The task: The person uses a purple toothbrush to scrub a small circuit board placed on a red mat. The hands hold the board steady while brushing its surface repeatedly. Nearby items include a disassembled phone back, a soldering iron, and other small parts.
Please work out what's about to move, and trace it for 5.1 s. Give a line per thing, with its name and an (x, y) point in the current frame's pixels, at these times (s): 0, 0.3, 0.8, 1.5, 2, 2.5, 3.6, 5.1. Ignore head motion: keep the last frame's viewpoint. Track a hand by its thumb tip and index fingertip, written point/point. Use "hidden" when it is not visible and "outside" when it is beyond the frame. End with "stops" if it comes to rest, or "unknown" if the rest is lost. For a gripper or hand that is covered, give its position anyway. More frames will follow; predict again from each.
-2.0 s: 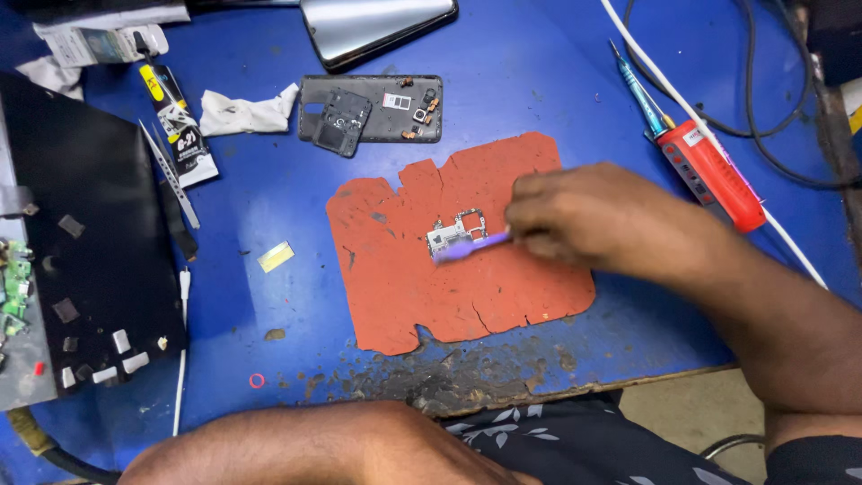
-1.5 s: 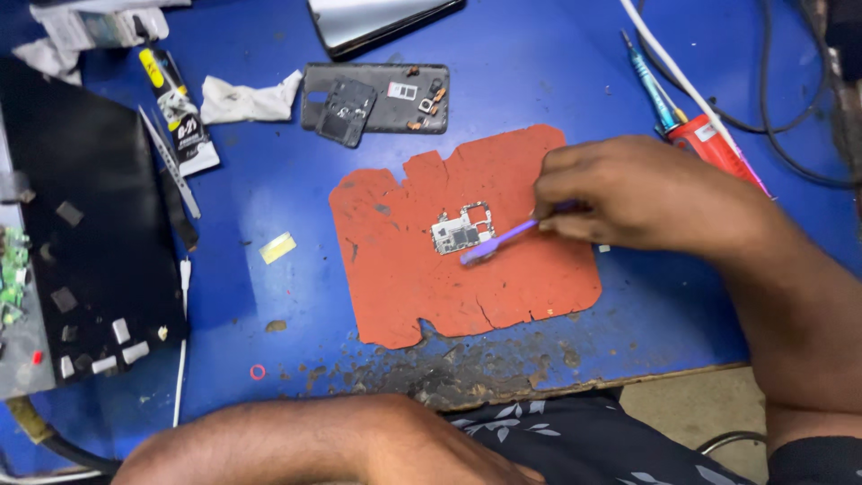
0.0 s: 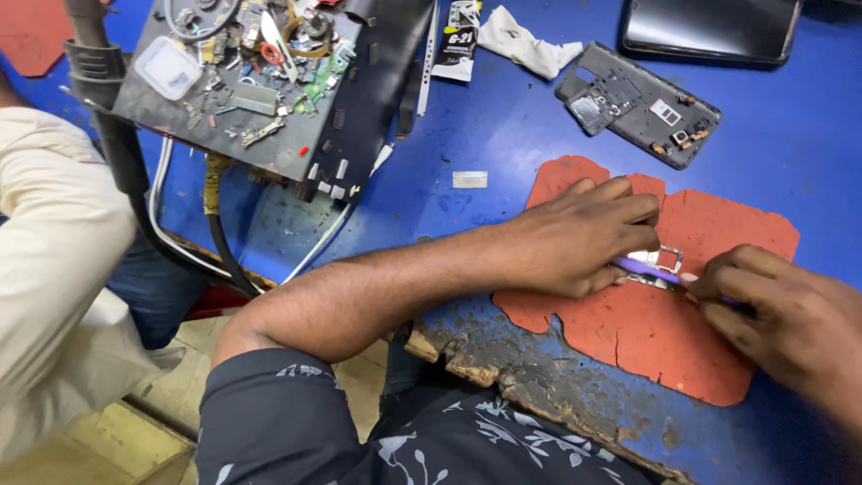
purple toothbrush: (663, 275) (666, 270) (705, 260) (680, 268) (694, 282) (659, 281) (697, 280) (724, 290)
small phone circuit board: (646, 264) (643, 260) (646, 264) (653, 267) (647, 272) (647, 272) (664, 268) (667, 281)
left hand: (613, 287)/(650, 250) (610, 283)/(650, 249) (609, 282)/(644, 248) (615, 283)/(655, 254) (615, 288)/(654, 256) (613, 294)/(654, 261) (614, 258)/(665, 256) (613, 266)/(680, 259)
right hand: (729, 310)/(717, 294) (738, 296)/(729, 279) (723, 291)/(719, 280) (722, 290)/(714, 275) (720, 303)/(708, 290) (720, 307)/(712, 290) (746, 316)/(739, 295) (766, 325)/(759, 305)

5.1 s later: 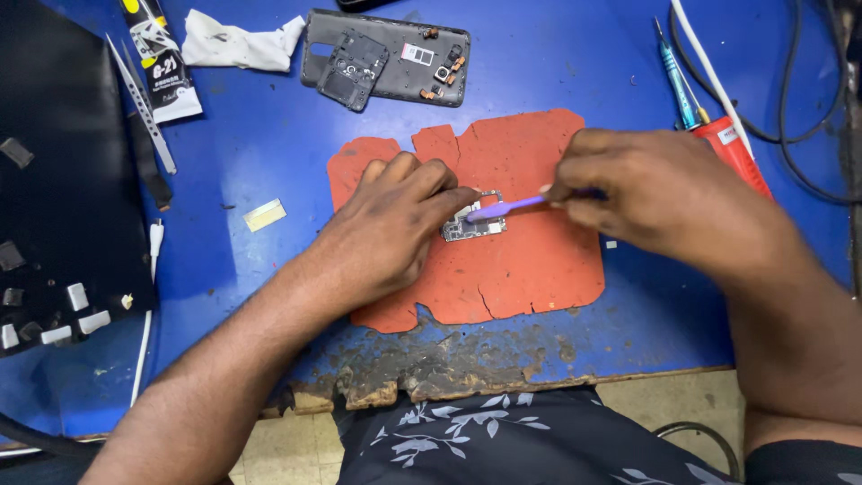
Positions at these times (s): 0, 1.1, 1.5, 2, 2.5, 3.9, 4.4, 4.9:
purple toothbrush: (520, 203) (491, 228) (514, 223) (488, 226) (485, 226) (508, 212) (552, 144) (527, 159)
left hand: (424, 228)/(473, 194) (426, 225)/(470, 196) (424, 228)/(473, 194) (424, 225)/(469, 196) (424, 226)/(469, 200) (422, 226)/(472, 197) (425, 211)/(454, 165) (452, 246)/(474, 207)
right hand: (561, 219)/(551, 203) (548, 243)/(529, 223) (553, 235)/(539, 215) (545, 244)/(526, 226) (537, 243)/(523, 226) (554, 226)/(544, 212) (596, 156)/(599, 135) (559, 147)/(554, 132)

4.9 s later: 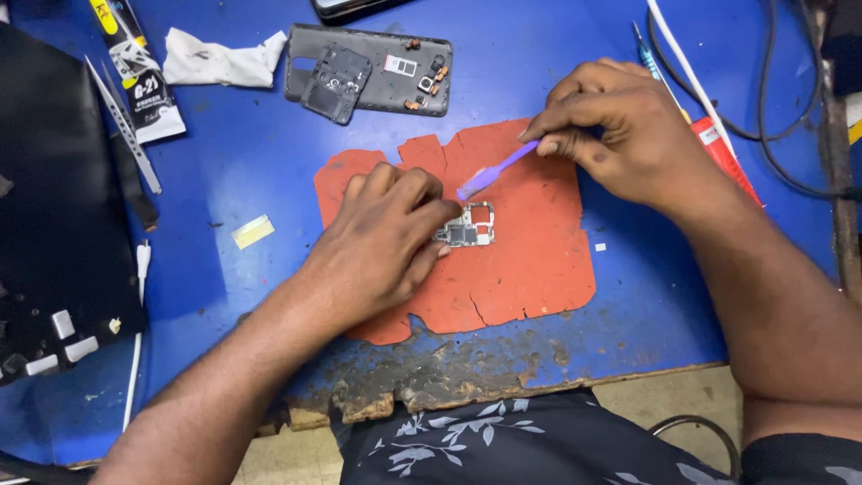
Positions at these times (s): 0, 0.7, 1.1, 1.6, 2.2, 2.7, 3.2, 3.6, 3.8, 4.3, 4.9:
purple toothbrush: (509, 160) (519, 183) (517, 196) (478, 224) (478, 227) (509, 201) (493, 221) (508, 205) (479, 236) (503, 208) (499, 198)
small phone circuit board: (465, 226) (459, 232) (463, 263) (463, 255) (470, 256) (464, 254) stops
left hand: (436, 251)/(456, 211) (463, 259)/(434, 184) (435, 289)/(469, 225) (427, 268)/(471, 196) (439, 271)/(477, 193) (425, 272)/(475, 193) (449, 283)/(476, 192) (443, 286)/(474, 195) (441, 285)/(477, 189) (439, 285)/(475, 193) (444, 289)/(471, 175)
right hand: (541, 148)/(535, 133) (539, 174)/(553, 147) (534, 186)/(551, 157) (513, 200)/(536, 179) (523, 195)/(537, 181) (516, 190)/(537, 169) (525, 203)/(539, 189) (535, 193)/(550, 177) (515, 206)/(519, 191) (519, 193)/(521, 175) (518, 191)/(523, 174)

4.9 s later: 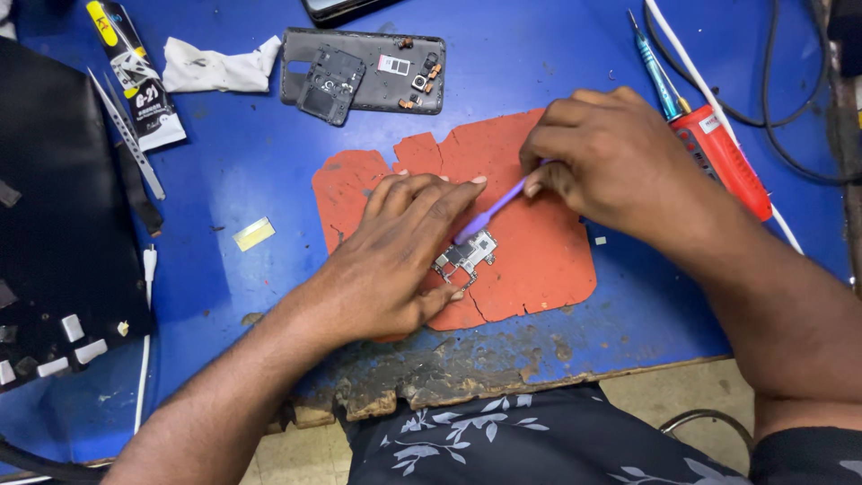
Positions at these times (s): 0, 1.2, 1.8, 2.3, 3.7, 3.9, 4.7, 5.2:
purple toothbrush: (502, 202) (490, 227) (487, 238) (493, 229) (500, 233) (486, 246) (505, 210) (501, 225)
right hand: (521, 195)/(526, 178) (523, 209)/(513, 194) (535, 210)/(528, 204) (542, 206)/(536, 197) (541, 209)/(539, 205) (533, 213)/(536, 203) (546, 197)/(533, 180) (555, 203)/(531, 190)

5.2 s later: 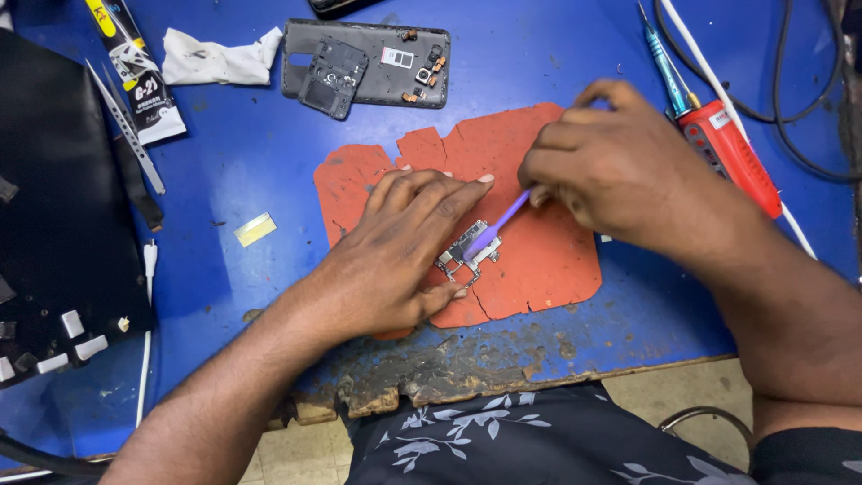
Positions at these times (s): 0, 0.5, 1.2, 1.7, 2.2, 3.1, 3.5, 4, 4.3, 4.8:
purple toothbrush: (505, 218) (477, 232) (508, 215) (481, 248) (509, 212) (501, 217) (492, 225) (502, 225) (501, 227) (480, 246)
left hand: (452, 292)/(480, 181) (454, 290)/(481, 198) (453, 293)/(478, 212) (458, 292)/(478, 210) (452, 293)/(476, 196) stops
right hand: (561, 196)/(536, 183) (538, 227)/(503, 211) (538, 219)/(533, 200) (533, 239)/(528, 217) (543, 214)/(538, 198) (534, 223)/(537, 205) (532, 226)/(533, 209) (533, 232)/(533, 214) (531, 240)/(528, 220) (538, 242)/(525, 219)

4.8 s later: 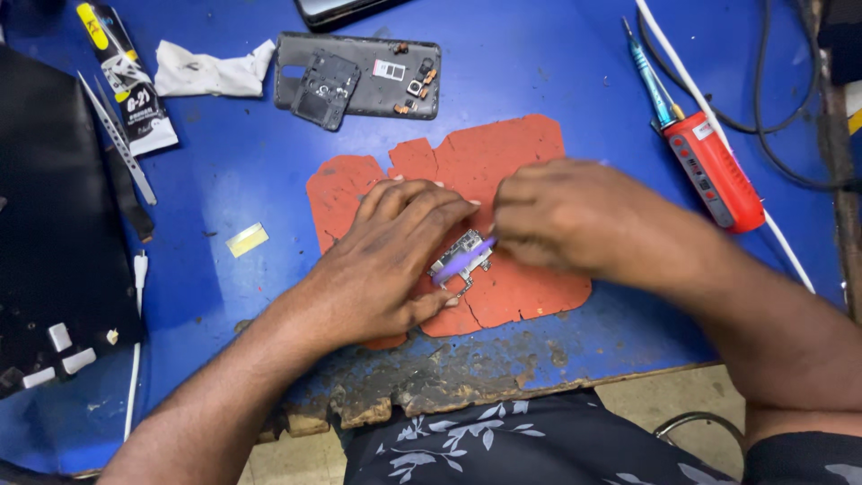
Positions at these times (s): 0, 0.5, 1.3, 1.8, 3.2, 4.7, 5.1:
purple toothbrush: (473, 253) (498, 228) (476, 259) (496, 237) (480, 257) (479, 259) (489, 248)

